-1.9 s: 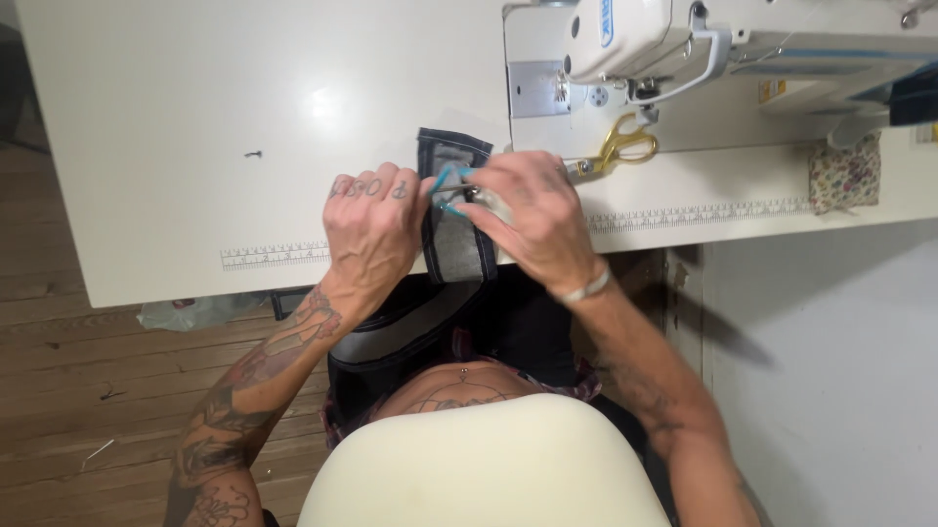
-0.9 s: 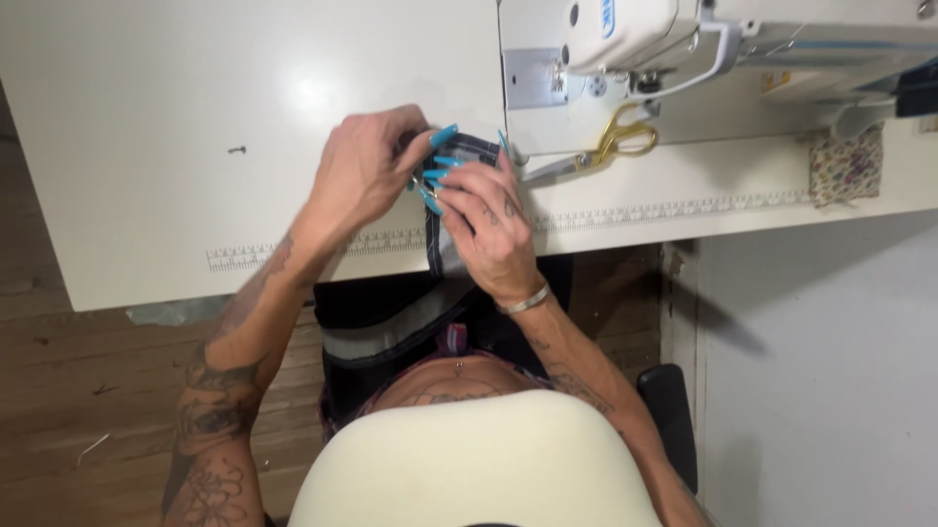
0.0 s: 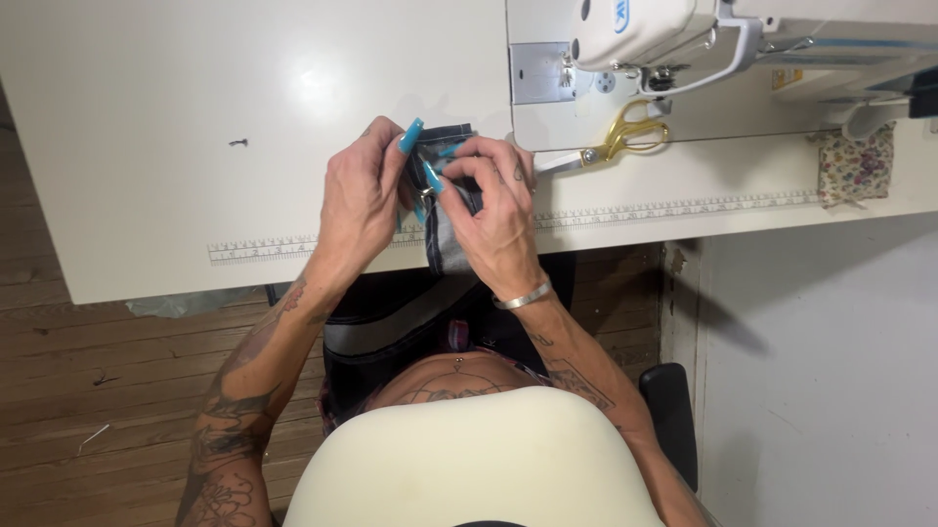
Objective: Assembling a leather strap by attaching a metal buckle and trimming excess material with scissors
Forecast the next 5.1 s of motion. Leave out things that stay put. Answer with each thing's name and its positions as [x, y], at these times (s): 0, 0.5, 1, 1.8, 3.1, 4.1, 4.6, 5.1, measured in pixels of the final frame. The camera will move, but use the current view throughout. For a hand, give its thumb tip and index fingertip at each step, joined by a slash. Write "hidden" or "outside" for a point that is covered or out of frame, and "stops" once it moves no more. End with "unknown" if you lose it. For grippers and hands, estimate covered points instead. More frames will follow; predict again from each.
dark denim strap: [444, 220] [446, 217] [449, 214] [456, 209] [432, 206] [438, 210] [419, 211] [415, 210]
metal buckle: [428, 192] [432, 192] [434, 189] [444, 184] [427, 182] [436, 181] [426, 171] [423, 175]
left hand: [406, 132]/[419, 161] [395, 134]/[405, 152] [397, 130]/[417, 153] [419, 155]/[433, 151] [420, 183]/[407, 174] [401, 145]/[407, 170] [393, 146]/[409, 167] [367, 138]/[395, 183]
right hand: [438, 178]/[447, 178] [442, 175]/[449, 177] [446, 174]/[451, 177] [449, 174]/[457, 175] [441, 178]/[445, 179] [429, 198]/[472, 183] [427, 174]/[443, 203] [443, 173]/[442, 211]

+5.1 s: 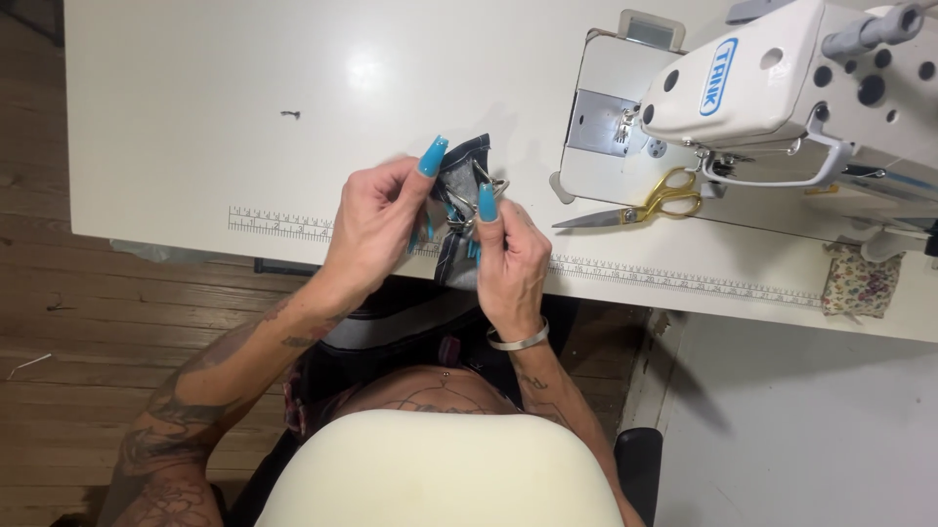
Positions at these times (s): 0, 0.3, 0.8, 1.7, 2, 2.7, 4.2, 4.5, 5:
dark denim strap: [457, 234] [456, 232] [456, 234] [459, 231] [453, 231] [449, 230] [427, 220] [427, 217] [425, 213]
metal buckle: [472, 202] [471, 203] [470, 205] [469, 211] [457, 205] [462, 191] [428, 182] [437, 171] [435, 165]
left hand: [435, 156]/[446, 204] [426, 155]/[440, 191] [455, 183]/[449, 172] [438, 170]/[455, 184] [433, 169]/[443, 197] [442, 188]/[453, 170] [397, 146]/[423, 157] [405, 152]/[423, 152] [404, 152]/[420, 145]
right hand: [494, 206]/[479, 239] [485, 212]/[481, 247] [485, 211]/[479, 244] [495, 199]/[478, 227] [480, 201]/[469, 232] [475, 197]/[471, 227] [447, 185]/[447, 218] [450, 179]/[444, 212] [446, 176]/[440, 206]

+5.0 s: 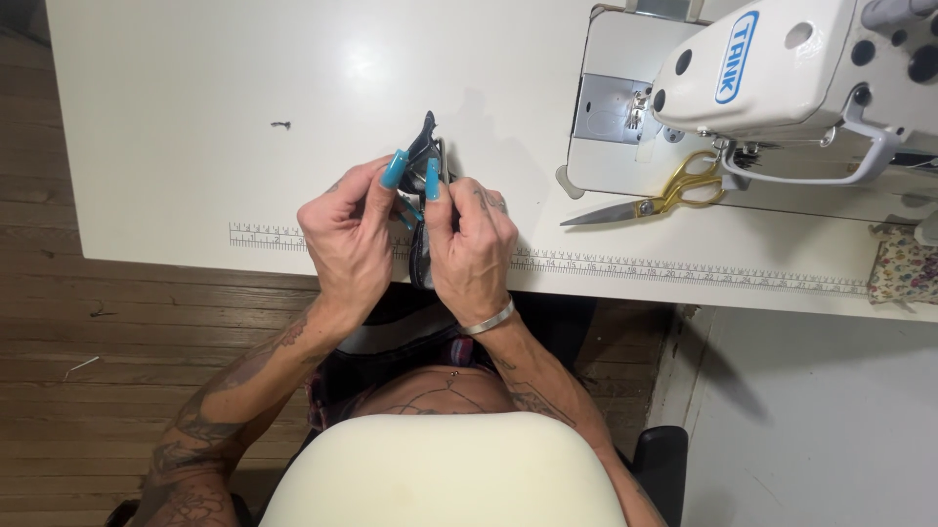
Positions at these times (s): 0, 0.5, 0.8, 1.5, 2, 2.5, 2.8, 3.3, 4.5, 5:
dark denim strap: [421, 227] [424, 228] [416, 223] [428, 206] [487, 204] [460, 223] [481, 197] [471, 224] [454, 199] [454, 199]
metal buckle: [428, 176] [430, 169] [430, 160] [422, 151] [460, 183] [478, 187] [487, 165] [462, 184] stops
gold-handled scissors: [655, 206] [655, 206] [655, 206] [655, 206] [655, 206] [655, 206] [655, 206] [655, 205] [670, 278] [516, 252]
left hand: [392, 166]/[410, 156] [398, 159]/[417, 152] [400, 170]/[417, 160] [417, 183]/[431, 170] [491, 233]/[444, 215] [408, 180]/[428, 189] [450, 151]/[450, 155] [429, 120]/[435, 154] [434, 208]/[424, 164] [512, 243]/[521, 219]
right hand: [440, 187]/[437, 217] [437, 183]/[435, 214] [430, 186]/[427, 215] [438, 187]/[435, 206] [442, 236]/[435, 234] [497, 217]/[484, 222] [476, 190]/[501, 215] [729, 210]/[713, 182] [698, 354]/[697, 308] [674, 347]/[692, 335]

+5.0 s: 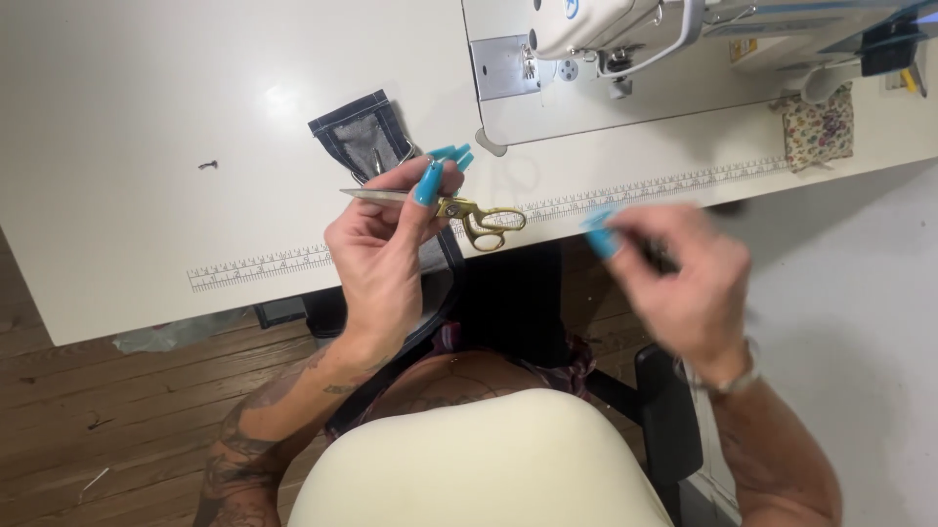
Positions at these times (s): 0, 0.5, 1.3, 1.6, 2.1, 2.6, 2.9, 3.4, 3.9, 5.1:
dark denim strap: [384, 176] [384, 176] [385, 204] [386, 205] [379, 208] [389, 214] stops
metal buckle: [390, 164] [390, 164] [382, 172] [380, 176] [375, 177] [378, 184] [379, 187] [380, 188] stops
gold-handled scissors: [451, 208] [463, 214] [483, 196] [469, 201] [457, 205] [459, 221] [461, 214] [454, 212] [455, 202] [461, 191]
left hand: [426, 183]/[432, 164] [420, 199]/[419, 160] [321, 122]/[311, 151] [319, 124]/[329, 144] [308, 127]/[333, 159] [328, 145]/[343, 167] [332, 149]/[349, 167] [339, 145]/[356, 177] [338, 146]/[356, 175] [317, 144]/[340, 174]
right hand: [601, 236]/[611, 220] [494, 219]/[506, 220] [505, 238]/[525, 222] [492, 236]/[508, 219] [462, 244]/[488, 231] [479, 262]/[502, 250] [482, 265]/[508, 243] [523, 224]/[510, 258] [513, 215]/[509, 233] [475, 232]/[503, 224]

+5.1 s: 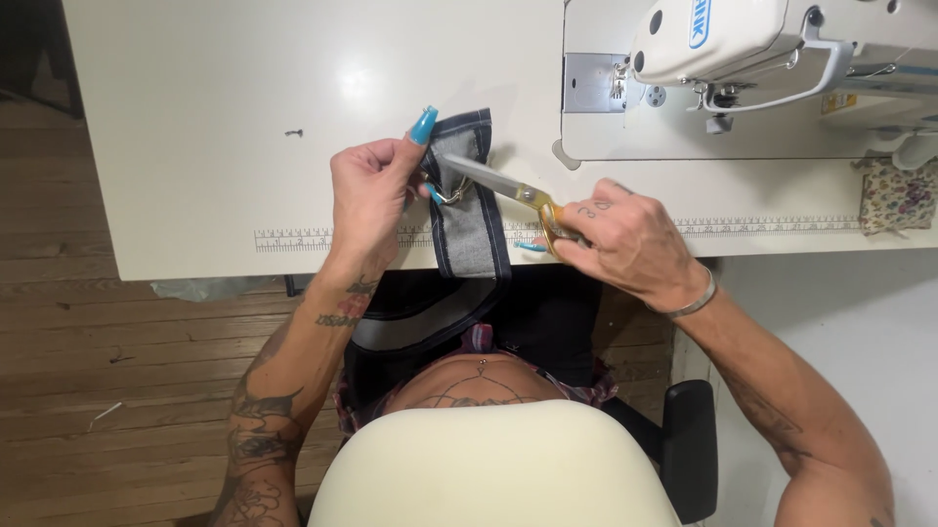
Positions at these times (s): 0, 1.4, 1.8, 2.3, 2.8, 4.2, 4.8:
gold-handled scissors: [531, 196] [481, 188] [477, 187] [474, 193] [473, 193] [642, 178] [544, 181]
left hand: [418, 128]/[431, 161] [414, 150]/[430, 178] [421, 155]/[432, 175] [421, 151]/[440, 171] [418, 156]/[437, 172] [439, 116]/[434, 129] [455, 116]/[444, 103]
right hand: [546, 239]/[575, 236] [474, 240]/[521, 226] [475, 241]/[516, 226] [469, 240]/[502, 227] [466, 242]/[498, 227] [666, 228]/[695, 217] [530, 229]/[585, 200]

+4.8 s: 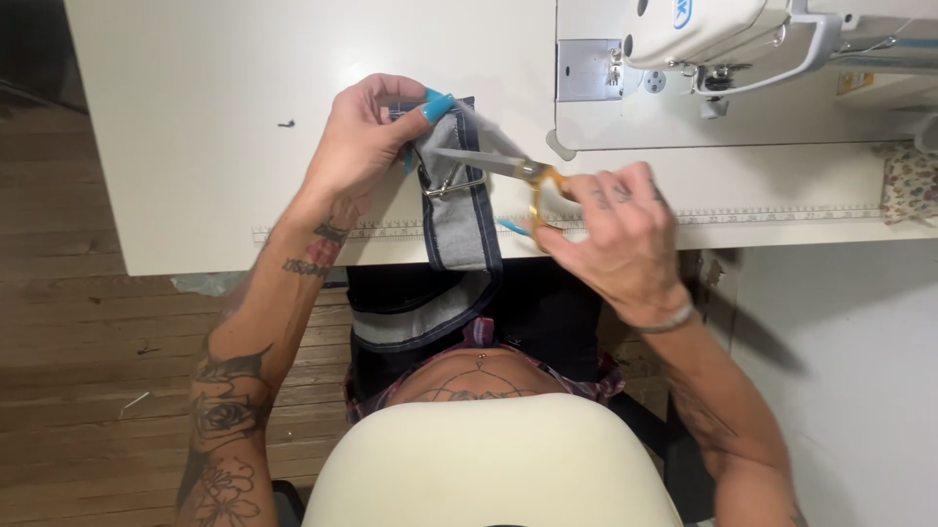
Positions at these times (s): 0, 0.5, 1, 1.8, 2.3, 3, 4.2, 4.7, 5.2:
dark denim strap: [459, 205] [459, 205] [461, 204] [467, 202] [466, 203] [452, 201] [431, 214] [401, 271] [366, 400]
metal buckle: [451, 181] [457, 182] [459, 182] [463, 181] [458, 181] [448, 178] [419, 184] [408, 275] [376, 398]
gold-handled scissors: [529, 171] [505, 154] [504, 154] [502, 157] [501, 159] [604, 128] [579, 119] stops
left hand: [436, 106]/[426, 94] [423, 103]/[427, 113] [420, 103]/[424, 118] [418, 115]/[429, 122] [417, 113]/[428, 119] [415, 111]/[412, 114] [424, 223]/[395, 149] [418, 246]/[424, 221] [347, 404]/[319, 381]
right hand: [516, 220]/[571, 190] [512, 195]/[549, 178] [496, 208]/[547, 176] [506, 206]/[543, 192] [497, 214]/[527, 199] [663, 174]/[664, 129] [438, 203]/[456, 153] [472, 206]/[461, 199] [407, 344]/[359, 311]

